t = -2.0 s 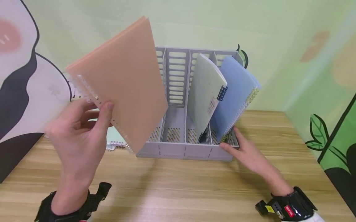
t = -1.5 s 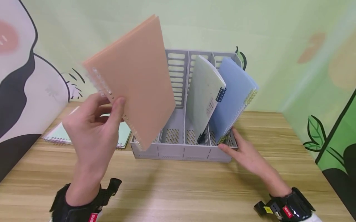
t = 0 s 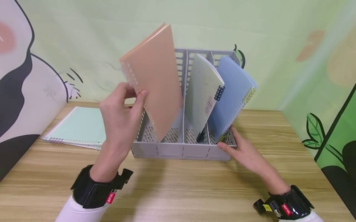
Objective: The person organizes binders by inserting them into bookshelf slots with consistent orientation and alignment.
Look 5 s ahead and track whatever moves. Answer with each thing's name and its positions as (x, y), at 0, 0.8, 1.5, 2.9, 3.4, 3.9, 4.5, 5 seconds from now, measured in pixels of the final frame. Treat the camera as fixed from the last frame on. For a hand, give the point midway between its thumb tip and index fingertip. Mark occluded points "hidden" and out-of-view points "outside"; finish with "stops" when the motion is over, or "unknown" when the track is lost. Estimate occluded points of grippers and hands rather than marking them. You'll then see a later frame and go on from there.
orange binder notebook: (156, 80) (158, 81) (158, 80) (169, 85) (172, 85) (172, 86) (174, 89) (178, 93)
left hand: (145, 91) (146, 86) (147, 85) (163, 86) (165, 88) (166, 89) (168, 95) (168, 100)

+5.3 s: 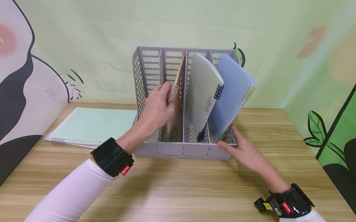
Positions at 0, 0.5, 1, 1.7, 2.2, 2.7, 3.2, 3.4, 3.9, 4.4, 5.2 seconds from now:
left hand: (170, 100) (175, 101) (179, 105) (179, 108) (176, 109) (171, 109) (164, 109) (159, 108) (145, 107) (133, 104) (124, 106)

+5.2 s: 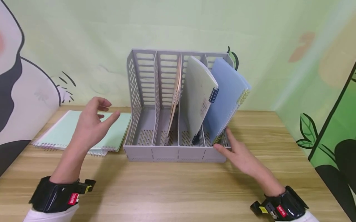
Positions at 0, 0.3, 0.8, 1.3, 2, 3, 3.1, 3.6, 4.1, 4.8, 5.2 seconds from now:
mint green binder notebook: (72, 129) (72, 129) (72, 129) (72, 129) (72, 129) (72, 129) (72, 129) (72, 129) (85, 128) stops
left hand: (118, 109) (117, 111) (117, 116) (118, 121) (118, 134) (114, 142) (113, 142) (111, 142) (111, 143) (115, 143) (119, 141)

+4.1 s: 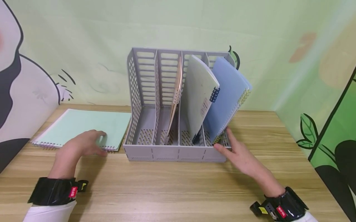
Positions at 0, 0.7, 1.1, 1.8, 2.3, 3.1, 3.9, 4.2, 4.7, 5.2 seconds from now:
mint green binder notebook: (85, 127) (87, 127) (87, 126) (87, 127) (87, 126) (87, 124) (85, 121) (84, 117) (82, 113) (95, 110)
left hand: (111, 142) (115, 142) (119, 140) (120, 141) (119, 139) (114, 138) (110, 132) (109, 129) (102, 122) (100, 117)

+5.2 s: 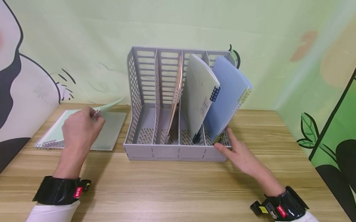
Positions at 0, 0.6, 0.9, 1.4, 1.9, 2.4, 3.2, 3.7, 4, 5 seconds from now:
mint green binder notebook: (95, 111) (99, 109) (101, 108) (102, 107) (100, 104) stops
left hand: (101, 116) (101, 114) (101, 113) (101, 111) (97, 108) (97, 107) (96, 105) (95, 103) stops

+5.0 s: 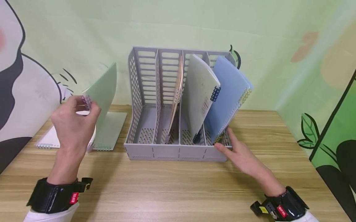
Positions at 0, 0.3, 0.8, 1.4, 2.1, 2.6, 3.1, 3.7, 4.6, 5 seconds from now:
mint green binder notebook: (102, 103) (101, 104) (101, 103) (96, 101) (88, 100) (84, 100) (78, 100) (78, 101) (81, 100) (82, 100)
left hand: (95, 102) (94, 101) (91, 100) (83, 98) (71, 97) (66, 97) (56, 96) (57, 97) (65, 100) (68, 102)

